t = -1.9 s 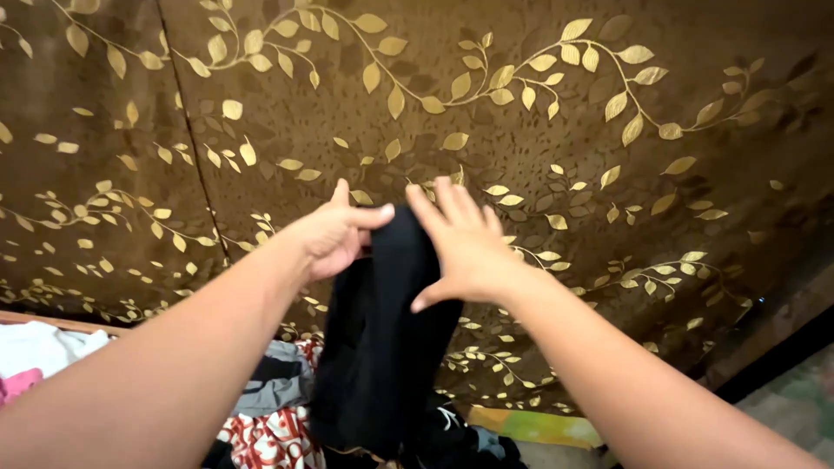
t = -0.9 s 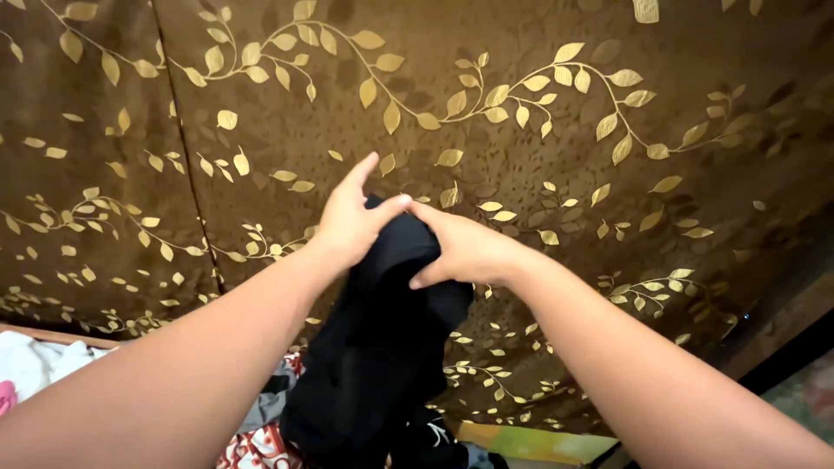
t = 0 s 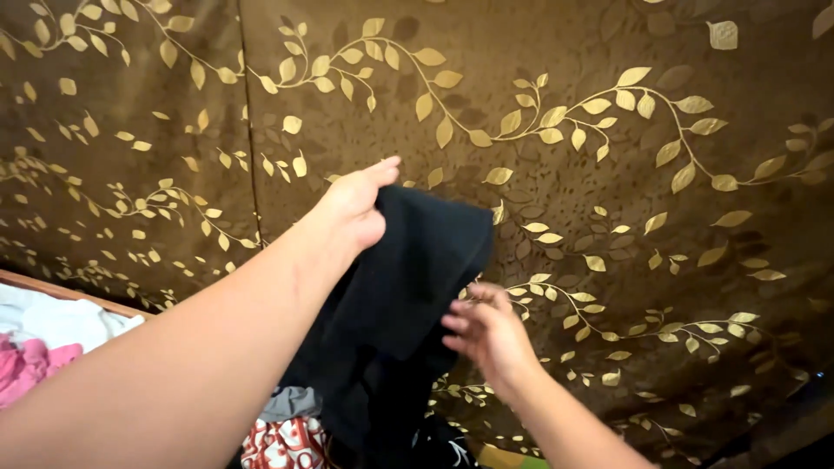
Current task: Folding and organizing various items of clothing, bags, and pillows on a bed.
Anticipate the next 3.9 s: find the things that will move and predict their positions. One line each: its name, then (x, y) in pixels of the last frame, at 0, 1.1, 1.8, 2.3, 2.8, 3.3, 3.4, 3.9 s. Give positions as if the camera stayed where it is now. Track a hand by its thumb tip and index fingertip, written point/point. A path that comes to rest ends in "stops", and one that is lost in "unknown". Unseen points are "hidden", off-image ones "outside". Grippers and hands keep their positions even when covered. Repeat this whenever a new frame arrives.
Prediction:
black trousers: (391, 319) (432, 279) (442, 303) (480, 299) (549, 306) (568, 327) (572, 321) (596, 328)
left hand: (387, 172)/(398, 156) (473, 144)/(464, 156) (483, 148)/(494, 162) (507, 61)/(510, 67) (564, 55)/(538, 62) (706, 30)/(727, 52) (747, 16)/(749, 39) (822, 60)/(794, 67)
right hand: (464, 307)/(471, 287) (501, 169)/(497, 144) (475, 141)/(467, 155) (643, 97)/(663, 90) (759, 19)/(756, 43) (752, 36)/(722, 75) (756, 21)/(751, 39) (774, 40)/(760, 69)

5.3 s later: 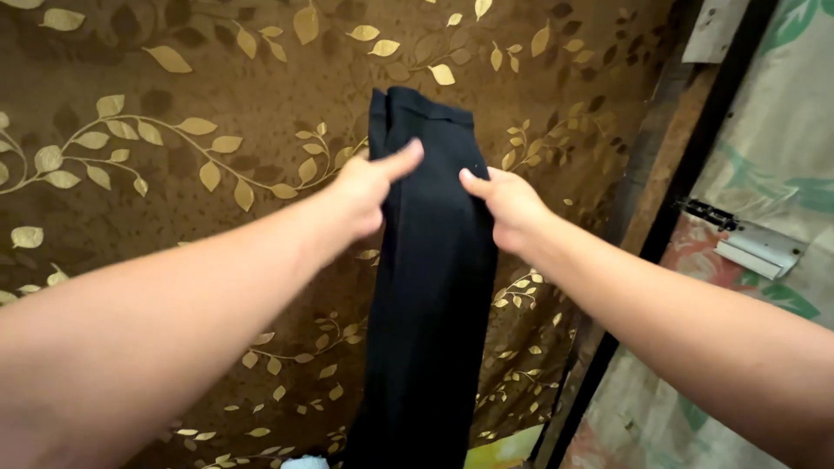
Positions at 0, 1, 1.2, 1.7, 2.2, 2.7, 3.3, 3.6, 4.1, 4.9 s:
black trousers: (427, 293) (412, 338) (420, 346) (417, 314) (382, 359) (376, 389) outside outside outside outside
left hand: (417, 152)/(425, 156) (405, 230)/(419, 224) (415, 239)/(428, 228) (391, 295)/(393, 229) (365, 241)/(367, 254) (335, 312)/(348, 328) (296, 339)/(330, 362) (352, 422)/(369, 432) outside outside
right hand: (461, 172)/(446, 172) (450, 247)/(461, 202) (436, 280)/(413, 187) (410, 201)/(341, 143) (432, 247)/(401, 257) (396, 306)/(378, 317) (398, 365)/(390, 378) (434, 435)/(426, 430) outside outside

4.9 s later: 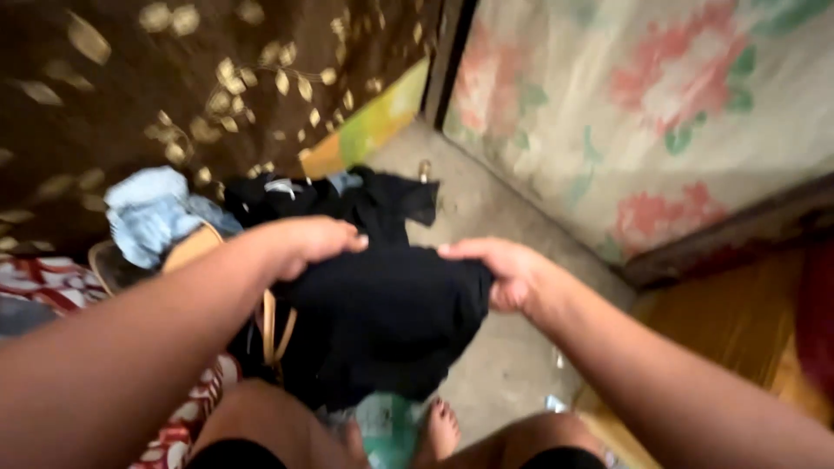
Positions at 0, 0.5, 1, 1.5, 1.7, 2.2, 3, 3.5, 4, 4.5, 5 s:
black trousers: (384, 319) (255, 373) outside outside outside outside outside outside outside stops
gray pleated pillowcase: (21, 317) (21, 317) (21, 317) (21, 317) (21, 317) (21, 317) (21, 317) (21, 317) (21, 317) (26, 313) outside
left hand: (368, 247)/(365, 238) (295, 276)/(288, 293) outside/(146, 425) outside outside outside outside outside/(100, 452) outside (12, 397)/outside outside
right hand: (445, 253)/(424, 261) (357, 291)/(342, 293) outside outside outside/(279, 460) outside outside/(251, 408) outside/(310, 391) (348, 407)/(373, 372) (324, 405)/(340, 373) (262, 409)/(272, 369)

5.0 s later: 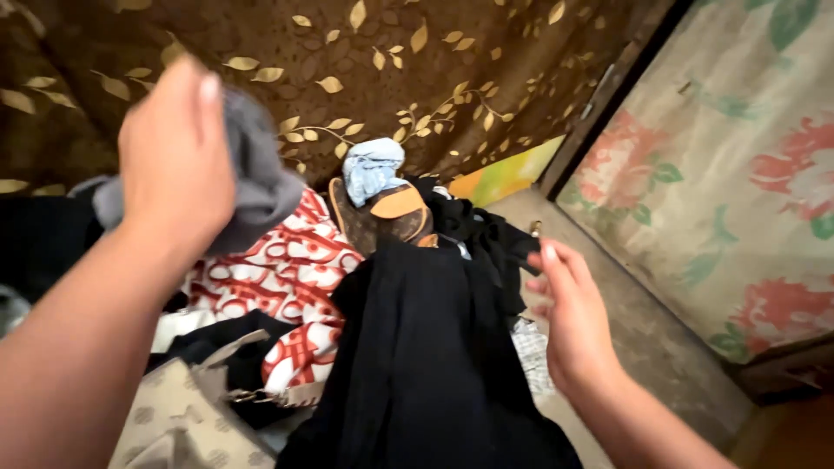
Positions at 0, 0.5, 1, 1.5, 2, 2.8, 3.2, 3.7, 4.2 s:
gray pleated pillowcase: (241, 182) (217, 216) (296, 205) (345, 189) (339, 154) (603, 157) (615, 239) (597, 222) (617, 244)
small black garment: (46, 241) (46, 241) (65, 277) (55, 323) (55, 323) (55, 323) (55, 323) (55, 323) hidden
left hand: (213, 80)/(203, 98) (536, 204)/(520, 197) (227, 286)/(192, 209) (206, 195)/(299, 217) (383, 106)/(405, 125) (535, 60)/(500, 58) (551, 94)/(581, 114) (591, 90)/(586, 65) (550, 192)/(556, 143)
right hand: (551, 255)/(540, 244) (440, 213)/(404, 205) (482, 163)/(440, 166) (559, 141)/(510, 138) (450, 222)/(460, 175) (823, 45)/(753, 29) (733, 218)/(715, 225) (660, 233)/(669, 237) (716, 261)/(720, 240)

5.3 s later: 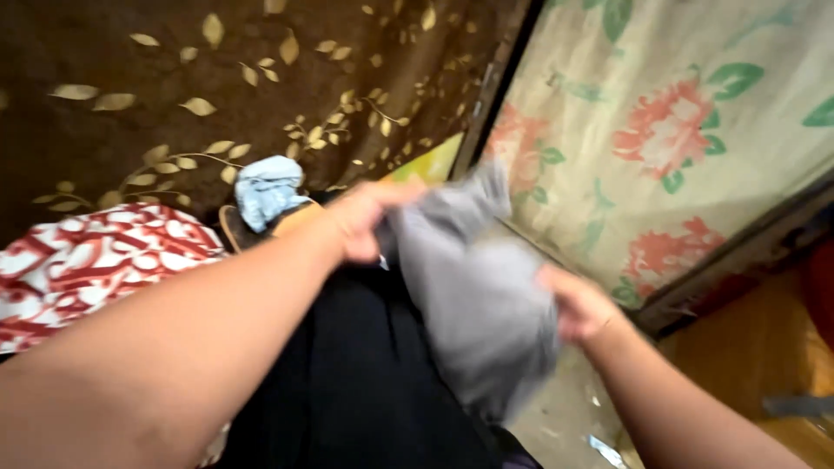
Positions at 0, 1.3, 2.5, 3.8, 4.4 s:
gray pleated pillowcase: (476, 293) (518, 270) (555, 333) (551, 235) (546, 287)
left hand: (418, 178)/(435, 187) (421, 160)/(428, 174) (378, 235)/(382, 224) (525, 59)/(502, 75) (562, 126)/(526, 137)
right hand: (541, 274)/(513, 270) (640, 185)/(620, 197) (717, 329)/(667, 287) (646, 237)/(641, 232) (617, 341)/(599, 299)

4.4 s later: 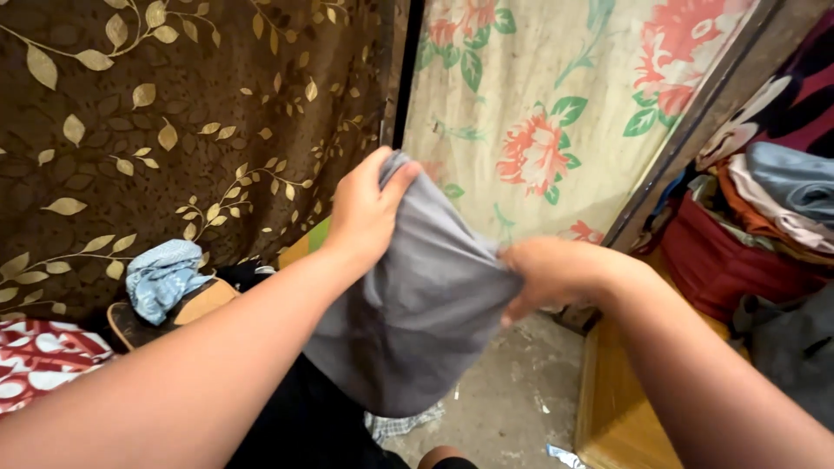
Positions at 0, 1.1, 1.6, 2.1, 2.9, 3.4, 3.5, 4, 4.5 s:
gray pleated pillowcase: (417, 293) (471, 408) (482, 441) (496, 440) (437, 453) stops
left hand: (418, 161)/(396, 174) (426, 356)/(432, 369) (409, 442)/(407, 394) (421, 424)/(395, 374) (300, 401)/(249, 358) outside outside outside outside
right hand: (510, 331)/(493, 299) (514, 372)/(508, 359) (516, 414)/(506, 419) (543, 410)/(528, 408) (446, 415)/(464, 359) (400, 347)/(421, 278) (390, 360)/(411, 293) (337, 375)/(356, 304) (177, 448)/(179, 356)

